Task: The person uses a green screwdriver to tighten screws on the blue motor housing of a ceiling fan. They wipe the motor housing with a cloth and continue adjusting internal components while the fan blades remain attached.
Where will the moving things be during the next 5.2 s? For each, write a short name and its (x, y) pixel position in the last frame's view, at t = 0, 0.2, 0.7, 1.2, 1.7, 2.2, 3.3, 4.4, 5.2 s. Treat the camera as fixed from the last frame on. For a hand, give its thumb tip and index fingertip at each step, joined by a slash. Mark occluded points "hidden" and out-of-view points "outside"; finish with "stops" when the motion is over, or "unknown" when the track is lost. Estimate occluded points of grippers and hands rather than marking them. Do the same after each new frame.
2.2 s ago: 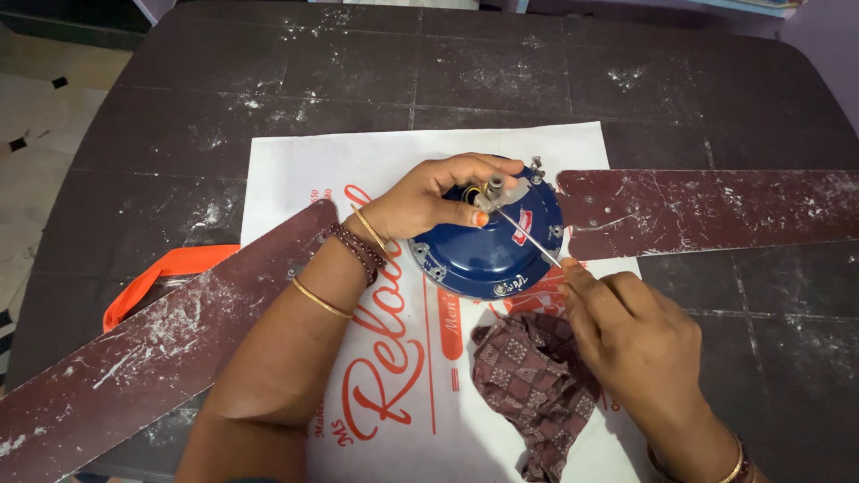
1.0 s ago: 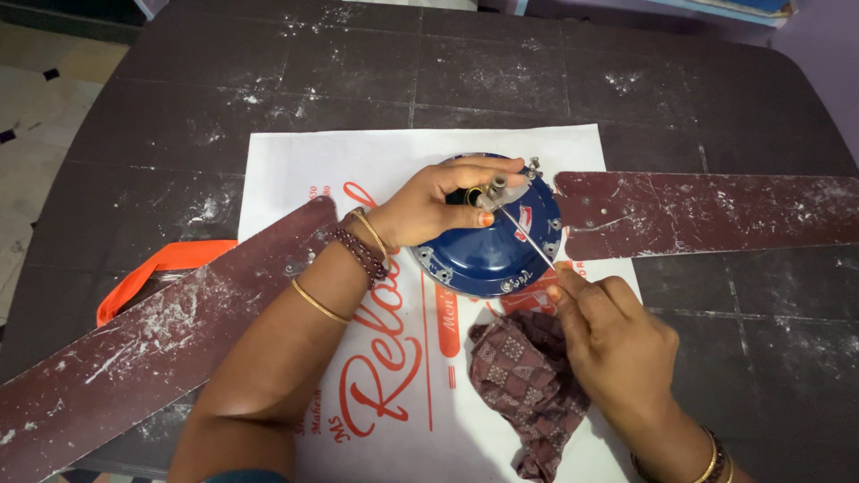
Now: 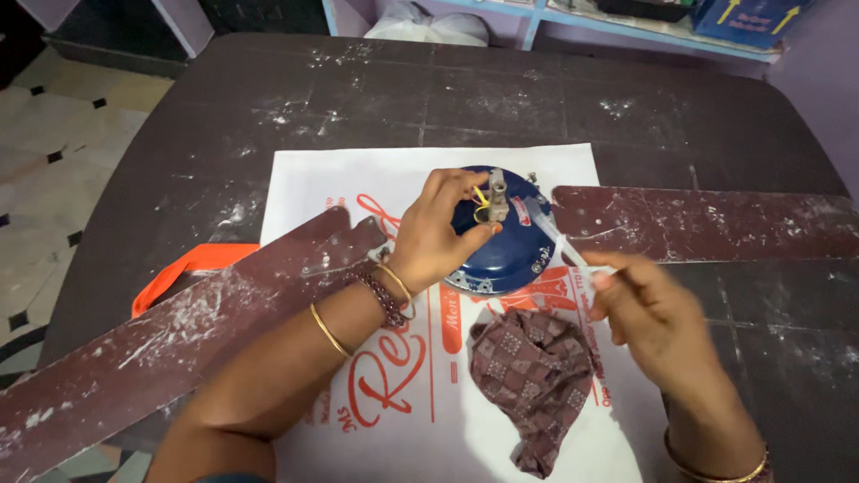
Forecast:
green-handled screwdriver: (576, 260) (564, 270) (544, 267) (540, 266) (540, 270) (550, 274) stops
left hand: (496, 229)/(483, 173) (496, 227)/(487, 182) (499, 226)/(487, 186) (498, 227)/(488, 186) (498, 222)/(489, 179) (498, 218)/(486, 180) (497, 243)/(485, 193) stops
right hand: (597, 281)/(586, 257) (570, 301)/(573, 259) (558, 311)/(557, 271) (552, 311)/(553, 266) (542, 297)/(549, 269) (572, 276)/(539, 269) (559, 303)/(570, 278) (558, 299)/(564, 266) (548, 303)/(565, 286)

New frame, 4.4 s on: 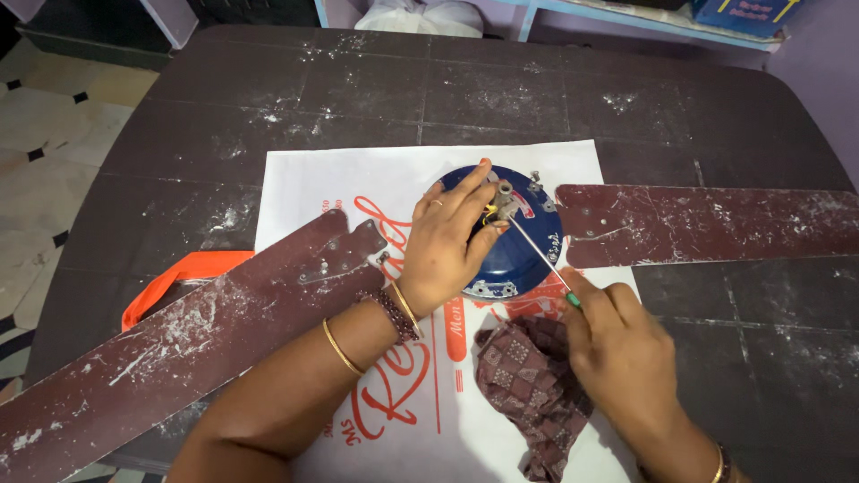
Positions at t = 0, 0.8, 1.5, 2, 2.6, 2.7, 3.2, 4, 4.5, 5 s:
right hand: (566, 307)/(571, 272) (555, 309)/(571, 291) (583, 284)/(578, 285) (565, 306)/(572, 278) (581, 287)/(568, 280) (579, 283)/(561, 279) (560, 311)/(561, 282) (572, 318)/(578, 299) (575, 314)/(574, 271) (564, 312)/(569, 274)

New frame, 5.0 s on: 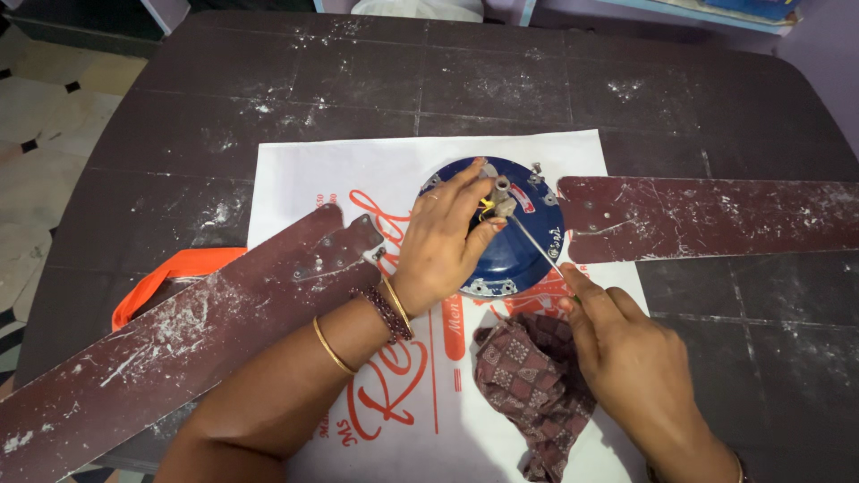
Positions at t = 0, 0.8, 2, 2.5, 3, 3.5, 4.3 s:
right hand: (566, 310)/(571, 271) (563, 310)/(567, 271) (565, 312)/(566, 270) (569, 293)/(559, 272) (590, 279)/(557, 275) (553, 301)/(567, 286) (580, 302)/(575, 280)

